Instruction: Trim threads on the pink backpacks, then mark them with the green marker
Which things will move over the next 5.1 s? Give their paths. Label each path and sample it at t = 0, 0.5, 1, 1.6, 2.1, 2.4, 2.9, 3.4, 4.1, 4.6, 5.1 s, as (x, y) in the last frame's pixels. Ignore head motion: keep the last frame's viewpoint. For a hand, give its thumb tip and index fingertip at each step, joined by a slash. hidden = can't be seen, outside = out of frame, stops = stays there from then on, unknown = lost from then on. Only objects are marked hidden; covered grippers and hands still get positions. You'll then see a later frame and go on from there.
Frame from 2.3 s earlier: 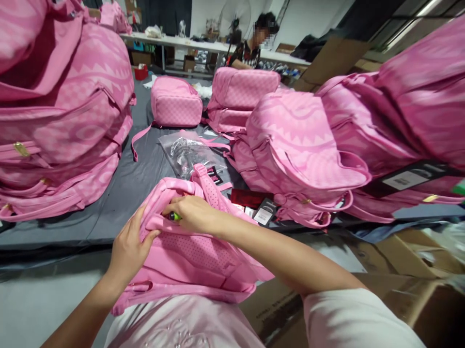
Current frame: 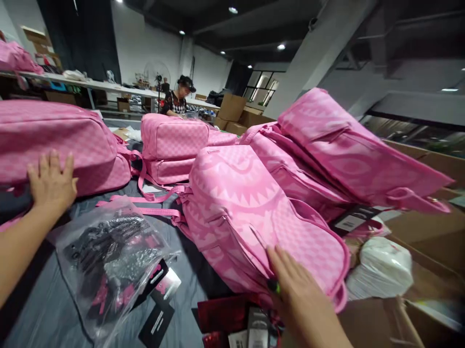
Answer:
pink patterned backpack: (258, 213) outside hidden hidden hidden outside hidden outside outside outside outside
green marker: (274, 286) hidden hidden outside outside outside outside outside outside outside outside
left hand: (81, 175)/(72, 156) outside/(139, 319) unknown

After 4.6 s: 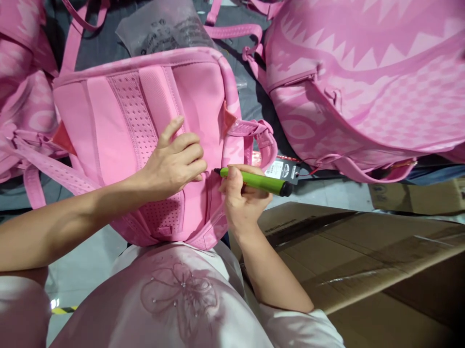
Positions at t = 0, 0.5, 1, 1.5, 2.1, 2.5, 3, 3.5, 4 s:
pink patterned backpack: (153, 150) (153, 139) (155, 137) (158, 140) (161, 146) (159, 165) (180, 276) (185, 247) (196, 232)
green marker: (254, 181) (256, 181) (250, 175) (254, 176) (245, 185) (250, 204) (228, 283) (205, 243) (222, 225)
left hand: (206, 172)/(199, 171) (203, 172)/(195, 169) (202, 173)/(196, 167) (201, 174)/(194, 167) (210, 174)/(196, 161) (195, 169)/(187, 155) (173, 235)/(171, 221) (179, 171)/(196, 109) (184, 178)/(226, 113)
right hand: (229, 169)/(227, 169) (228, 169)/(226, 171) (227, 167)/(224, 170) (228, 166)/(223, 170) (229, 174)/(226, 171) (225, 194)/(224, 179) (211, 246)/(180, 267) (189, 224)/(176, 222) (204, 211)/(198, 206)

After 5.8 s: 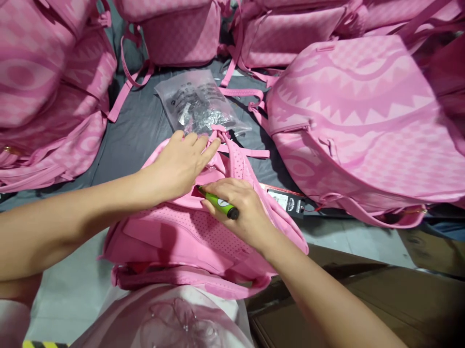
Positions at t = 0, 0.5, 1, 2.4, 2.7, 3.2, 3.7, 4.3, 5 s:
pink patterned backpack: (203, 220) (196, 222) (196, 220) (215, 234) (214, 231) (208, 228) (202, 225) (202, 231) (199, 221)
green marker: (218, 202) (213, 203) (212, 202) (203, 202) (208, 205) (195, 198) (193, 198) (184, 192) (301, 180)
left hand: (202, 171)/(219, 142) (198, 170)/(218, 142) (196, 166)/(217, 142) (171, 174)/(207, 139) (164, 175)/(191, 132) (162, 172)/(192, 132) (163, 171)/(192, 133) (162, 169)/(189, 133) (161, 168)/(188, 136)
right hand: (206, 202)/(204, 196) (200, 198)/(200, 195) (200, 198)/(199, 193) (191, 199)/(186, 190) (196, 201)/(191, 191) (180, 194)/(178, 186) (177, 191)/(174, 183) (176, 190)/(174, 182) (252, 153)/(240, 148)

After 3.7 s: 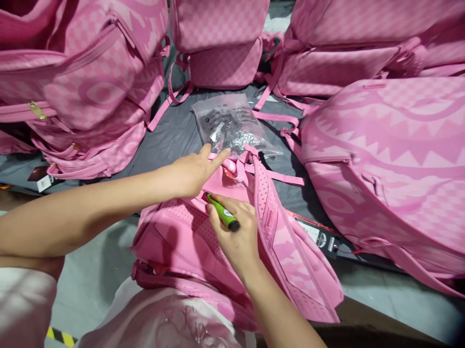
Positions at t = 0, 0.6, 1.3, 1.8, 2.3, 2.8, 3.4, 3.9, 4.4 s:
pink patterned backpack: (229, 242) (228, 248) (223, 237) (243, 225) (239, 225) (233, 233) (218, 290) (219, 307) (215, 259)
green marker: (223, 213) (215, 206) (351, 218) (259, 150) (265, 147) (300, 142) (336, 291) (308, 237) (228, 219)
small black tag: hidden hidden hidden hidden hidden (275, 144) (246, 207) (252, 267) (207, 211)
left hand: (194, 181)/(227, 151) (193, 179)/(224, 150) (192, 178)/(223, 152) (182, 187)/(215, 167) (185, 185)/(219, 163) (191, 183)/(221, 157) (227, 204)/(236, 204) (222, 244)/(242, 256) (186, 218)/(176, 177)
right hand: (208, 204)/(206, 196) (207, 202)/(206, 195) (295, 181)/(282, 174) (253, 158)/(254, 147) (260, 156)/(263, 146) (287, 145)/(286, 148) (292, 241)/(285, 216) (255, 233)/(255, 232) (230, 220)/(220, 218)

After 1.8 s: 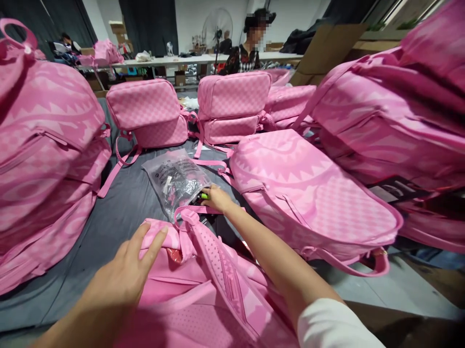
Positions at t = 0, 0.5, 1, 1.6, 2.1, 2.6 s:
pink patterned backpack: (200, 290) (196, 293) (191, 308) outside outside outside
green marker: (205, 195) (209, 191) (227, 187) outside (222, 312) (183, 291)
small black tag: hidden hidden (212, 191) (171, 296) outside (161, 289)
left hand: (131, 266)/(162, 232) (134, 262)/(165, 227) (141, 258)/(165, 223) (157, 296)/(167, 291) outside (135, 313)/(117, 264)
right hand: (202, 203)/(201, 193) (207, 200)/(207, 191) (219, 191)/(220, 193) (213, 320)/(190, 306) (178, 331)/(191, 315) (185, 291)/(175, 293)

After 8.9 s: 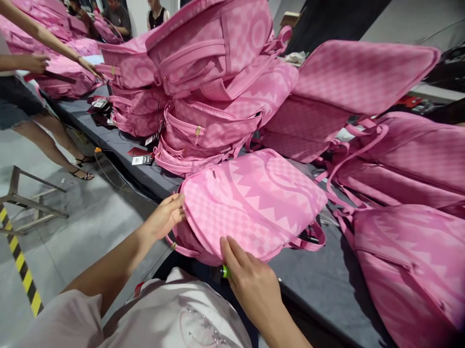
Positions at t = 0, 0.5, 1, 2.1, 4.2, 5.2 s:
pink patterned backpack: (251, 205) (259, 215) (258, 209) hidden hidden (258, 203)
green marker: (225, 272) (304, 310) (243, 246) (230, 246) (224, 245) (228, 248)
left hand: (189, 194)/(191, 196) (212, 213)/(210, 205) (209, 213)/(207, 206) unknown
right hand: (241, 261)/(224, 240) (282, 291)/(261, 263) (226, 228)/(226, 226) (216, 230)/(216, 223) stops

